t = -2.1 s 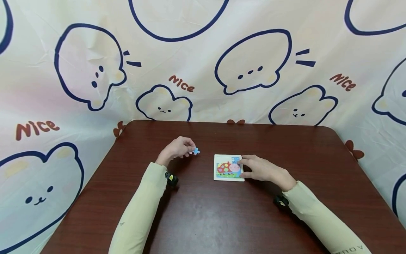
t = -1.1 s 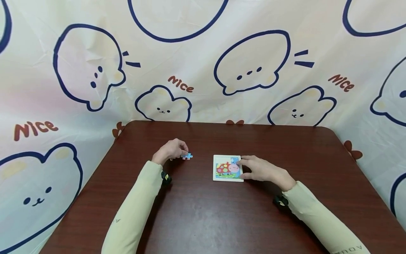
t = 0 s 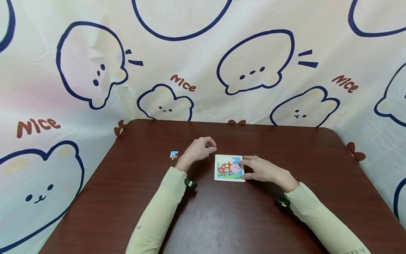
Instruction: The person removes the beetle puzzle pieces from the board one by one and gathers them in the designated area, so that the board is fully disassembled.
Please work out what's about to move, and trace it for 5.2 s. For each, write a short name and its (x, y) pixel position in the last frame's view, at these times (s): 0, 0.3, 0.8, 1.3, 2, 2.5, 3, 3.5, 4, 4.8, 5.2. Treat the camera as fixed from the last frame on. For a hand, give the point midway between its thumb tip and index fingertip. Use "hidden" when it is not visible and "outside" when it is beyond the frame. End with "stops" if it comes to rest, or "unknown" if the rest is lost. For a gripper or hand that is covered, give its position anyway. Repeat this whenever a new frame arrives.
blue corner puzzle piece: (237, 160) (237, 160) (237, 160) (237, 160) (237, 160) (237, 160) (237, 160) (237, 160) (238, 160) (236, 160) (228, 155)
left hand: (212, 148) (221, 150) (229, 155) (232, 160) (233, 162) (233, 161) (233, 161) (233, 161) (233, 161) (232, 156) (224, 152)

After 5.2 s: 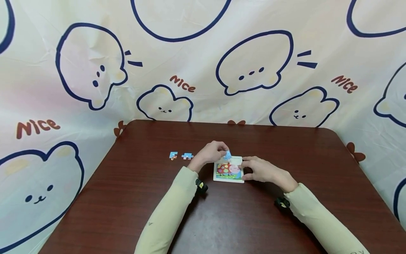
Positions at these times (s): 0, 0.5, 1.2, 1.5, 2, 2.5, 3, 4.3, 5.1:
blue corner puzzle piece: (227, 155) (216, 154) (204, 156) stops
left hand: (224, 153) (210, 151) (200, 152) (199, 152) (199, 151) (207, 153) (215, 157) (214, 167) (216, 166)

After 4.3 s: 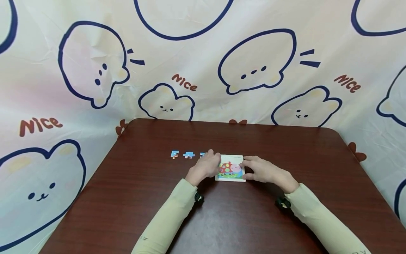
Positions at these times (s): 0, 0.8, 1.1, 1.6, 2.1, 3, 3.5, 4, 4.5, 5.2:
red and yellow puzzle piece with green edge: (223, 167) (223, 167) (223, 167) (223, 167) (223, 167) (223, 167) (224, 167) (223, 166) (217, 163) (206, 163)
left hand: (216, 166) (217, 165) (218, 167) (219, 169) (220, 170) (219, 171) (220, 168) (220, 167) (213, 164) (201, 161)

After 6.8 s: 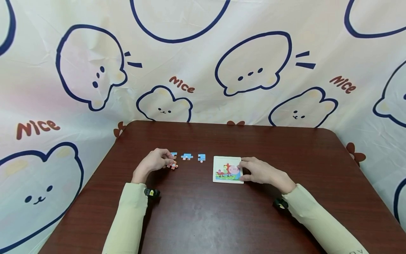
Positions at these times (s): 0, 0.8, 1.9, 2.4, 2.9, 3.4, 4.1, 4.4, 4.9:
left hand: (168, 161) (166, 164) (180, 156) (191, 154) (206, 155) (215, 156) (222, 164) (223, 168) (224, 168)

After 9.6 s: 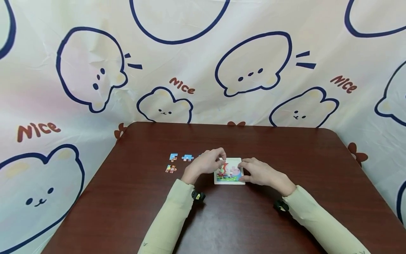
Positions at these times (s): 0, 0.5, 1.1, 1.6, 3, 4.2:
red and yellow cross-shaped puzzle piece: (223, 167) (215, 166) (202, 164) (191, 164) (186, 168) hidden
left hand: (221, 162) (213, 161) (200, 159) (188, 160) (182, 162) (205, 157)

